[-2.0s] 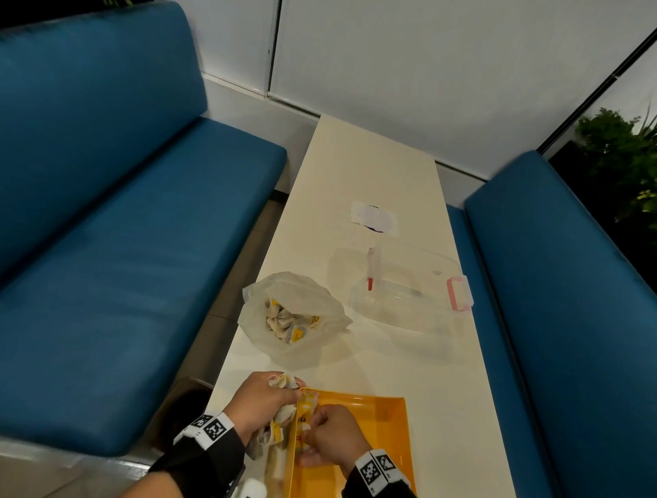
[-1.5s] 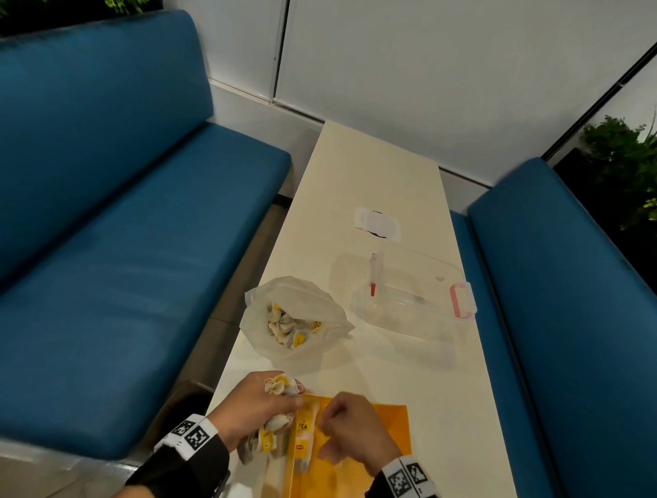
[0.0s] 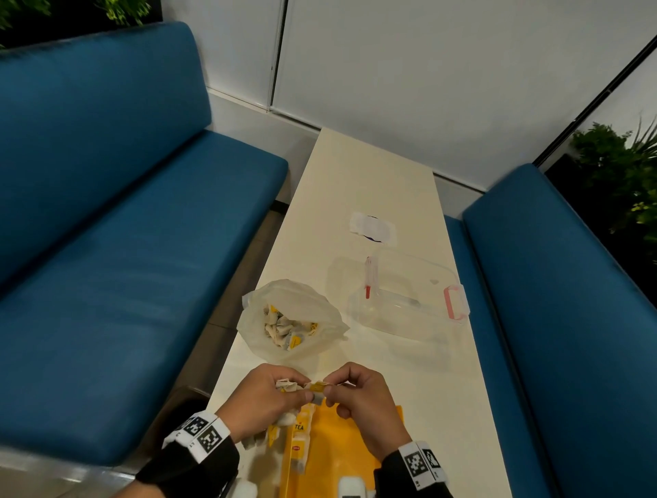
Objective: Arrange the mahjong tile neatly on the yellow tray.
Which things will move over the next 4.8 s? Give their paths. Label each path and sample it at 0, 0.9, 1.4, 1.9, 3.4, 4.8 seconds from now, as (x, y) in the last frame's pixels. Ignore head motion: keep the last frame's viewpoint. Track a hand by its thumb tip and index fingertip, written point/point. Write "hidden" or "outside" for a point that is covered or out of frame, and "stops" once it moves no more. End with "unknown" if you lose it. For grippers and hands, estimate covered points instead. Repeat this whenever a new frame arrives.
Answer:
bunch of white tea bags with yellow tags: (281, 409) (275, 403) (278, 413) (277, 414) (265, 411) (272, 406)
white tea bag with yellow tag: (317, 389) (321, 432) (302, 466) (300, 456) hidden hidden
white tea bag with yellow tag: hidden hidden hidden hidden (270, 418) (285, 415)
left hand: (313, 393)/(313, 387) (298, 392)/(299, 381) (295, 404)/(302, 399) (294, 406)/(301, 396) (285, 370)/(286, 381) (283, 364)/(289, 370)
right hand: (326, 396)/(327, 390) (323, 433)/(330, 428) (303, 479)/(308, 462) (301, 460)/(304, 450) (261, 436)/(276, 418) (286, 421)/(284, 402)

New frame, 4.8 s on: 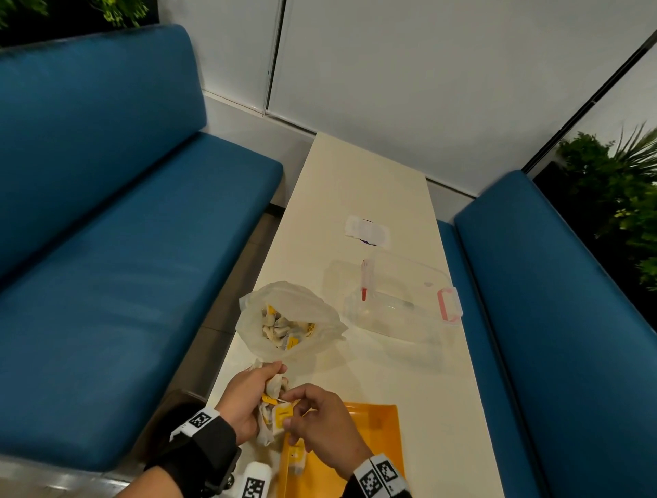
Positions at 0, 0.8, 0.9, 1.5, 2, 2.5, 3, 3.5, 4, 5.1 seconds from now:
bunch of white tea bags with yellow tags: (270, 407) (260, 408) (262, 410) (280, 411) (281, 410) (279, 409) (268, 414) (271, 413) (268, 408) (281, 393)
white tea bag with yellow tag: (283, 415) (325, 401) (325, 402) (303, 469) (301, 453) (301, 449) hidden hidden hidden hidden
white tea bag with yellow tag: hidden hidden hidden hidden hidden hidden (282, 393) (291, 389) (308, 388) (317, 383)
left hand: (281, 365)/(287, 371) (282, 375)/(284, 381) (287, 380)/(287, 384) (299, 406)/(306, 400) (299, 405)/(305, 398) (302, 403)/(306, 397) (292, 368)/(298, 388) (293, 359)/(306, 381) (310, 386)/(304, 393) (314, 391)/(314, 388)
right hand: (285, 421)/(283, 402) (325, 408)/(333, 403) (326, 409)/(334, 402) (301, 476)/(306, 457) (298, 466)/(302, 452) (300, 456)/(299, 437) (295, 411)/(294, 400) (296, 398)/(300, 388) (308, 393)/(312, 387) (320, 386)/(321, 387)

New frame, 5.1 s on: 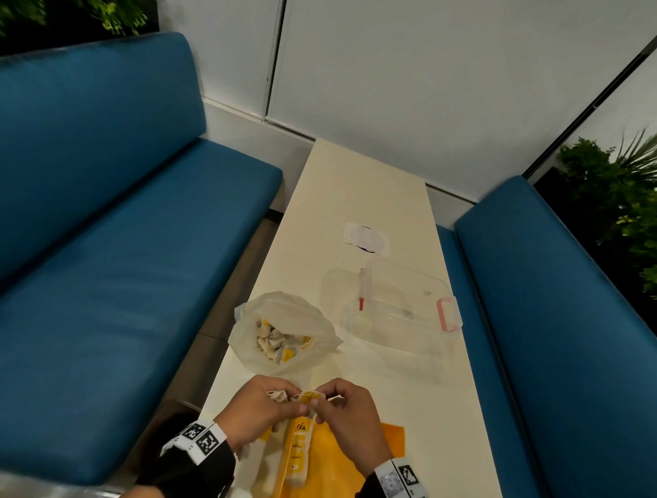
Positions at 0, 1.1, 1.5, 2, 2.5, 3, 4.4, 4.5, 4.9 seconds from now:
bunch of white tea bags with yellow tags: (274, 409) (279, 426) (277, 428) (276, 430) (256, 445) (255, 444) (263, 411) (263, 410) (267, 400)
white tea bag with yellow tag: (311, 398) (299, 469) (297, 473) (295, 478) hidden hidden hidden hidden hidden
white tea bag with yellow tag: hidden hidden hidden hidden (264, 437) (266, 434) (298, 391) (301, 391) (319, 403)
left hand: (308, 407)/(308, 403) (291, 410)/(302, 403) (290, 409)/(300, 403) (290, 410)/(299, 405) (281, 383)/(289, 411) (276, 377)/(288, 405) (302, 401)/(296, 410) (302, 398)/(300, 408) (300, 403)/(296, 393)
right hand: (315, 401)/(315, 402) (296, 485)/(300, 477) (294, 479)/(304, 466) (296, 481)/(300, 468) (284, 435)/(284, 423) (260, 448)/(254, 423) (304, 395)/(303, 389) (305, 397)/(305, 397) (326, 401)/(329, 406)

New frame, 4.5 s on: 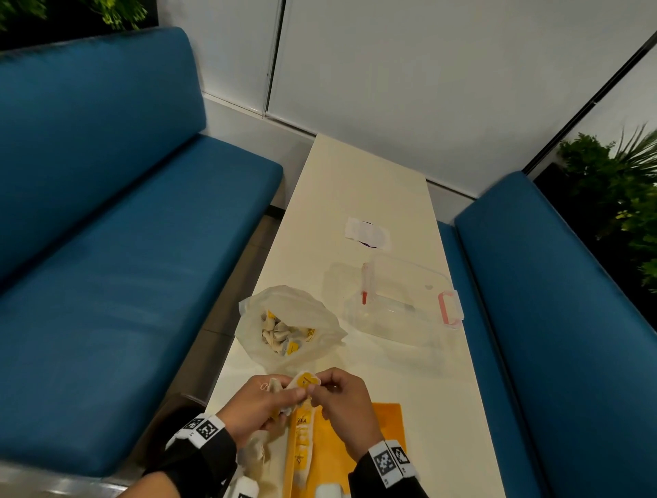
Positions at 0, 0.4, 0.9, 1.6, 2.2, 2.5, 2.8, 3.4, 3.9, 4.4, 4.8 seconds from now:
bunch of white tea bags with yellow tags: (270, 400) (273, 390) (283, 392) (283, 386) (283, 386) (259, 382) (238, 374) (232, 384) (277, 396) (289, 391) (294, 391)
white tea bag with yellow tag: (307, 382) (325, 394) (319, 432) (304, 453) (304, 458) hidden hidden hidden hidden hidden hidden
white tea bag with yellow tag: hidden hidden hidden hidden hidden (251, 453) (251, 453) (253, 445) (302, 401) (317, 391) (327, 394)
left hand: (308, 389)/(307, 398) (306, 394)/(301, 384) (303, 399)/(305, 390) (305, 392)/(305, 384) (306, 391)/(305, 382) (281, 380)/(276, 389) (254, 364)/(254, 376) (254, 380)/(254, 389) (303, 427)/(307, 394) (315, 398)/(318, 398) (317, 400)/(322, 393)
right hand: (311, 387)/(311, 388) (331, 391)/(334, 396) (324, 431)/(328, 429) (304, 463)/(306, 457) (296, 472)/(308, 447) (298, 441)/(313, 430) (259, 444)/(264, 429) (265, 433)/(259, 421) (314, 395)/(319, 381) (316, 398)/(318, 393) (332, 396)/(336, 396)

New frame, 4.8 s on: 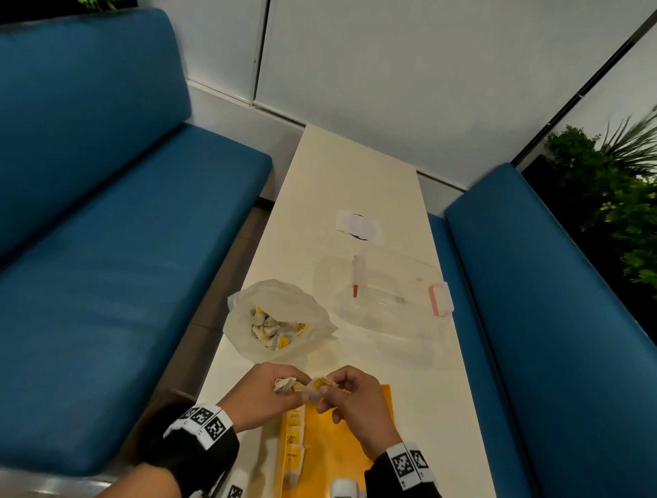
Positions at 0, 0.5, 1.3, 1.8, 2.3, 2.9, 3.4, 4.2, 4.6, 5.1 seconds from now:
bunch of white tea bags with yellow tags: (284, 386) (284, 392) (281, 394) (282, 390) (299, 393) (296, 386) hidden hidden hidden hidden
white tea bag with yellow tag: (318, 388) (302, 471) (293, 471) hidden hidden hidden hidden hidden hidden hidden
white tea bag with yellow tag: hidden hidden hidden hidden (310, 384) (332, 375) (354, 368) (326, 376) (325, 380) (327, 393)
left hand: (309, 395)/(313, 388) (299, 408)/(306, 390) (299, 409)/(305, 390) (301, 408)/(307, 382) (319, 418)/(318, 396) (321, 392)/(322, 379) (313, 361)/(317, 396) (324, 372)/(321, 397) (324, 373)/(322, 367) (326, 391)/(321, 391)
right hand: (324, 390)/(327, 390) (300, 480)/(306, 467) (294, 470)/(294, 456) (304, 436)/(312, 424) (313, 386)/(313, 386) (340, 369)/(338, 371) (364, 360)/(359, 357) (333, 374)/(329, 378) (330, 381)/(329, 379) (331, 391)/(333, 377)

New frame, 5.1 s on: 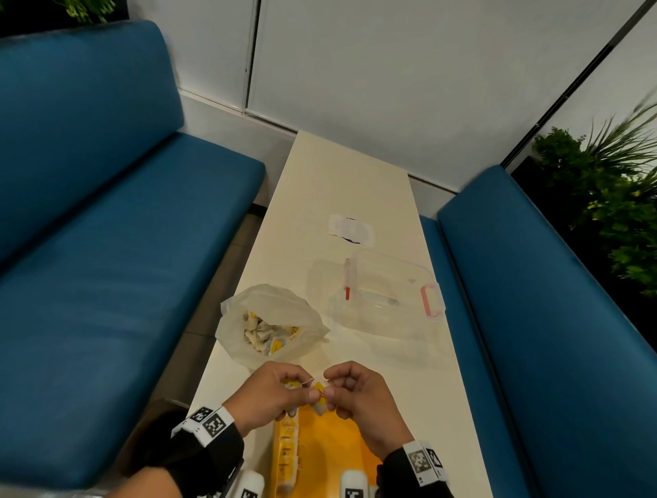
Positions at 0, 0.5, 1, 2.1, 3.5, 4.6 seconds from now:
white tea bag with yellow tag: (319, 395) (316, 394) (309, 446) (289, 481) hidden hidden
white tea bag with yellow tag: (293, 395) (288, 398) (276, 392) (268, 407) (296, 401) (318, 384)
left hand: (319, 393)/(313, 393) (315, 391)/(309, 393) (301, 399)/(300, 397) (290, 424)/(292, 406) (302, 360)/(316, 372) (316, 386)/(320, 376)
right hand: (323, 393)/(326, 379) (322, 395)/(323, 388) (310, 440)/(317, 437) (289, 473)/(291, 462) (301, 393)/(300, 391) (323, 379)/(325, 378)

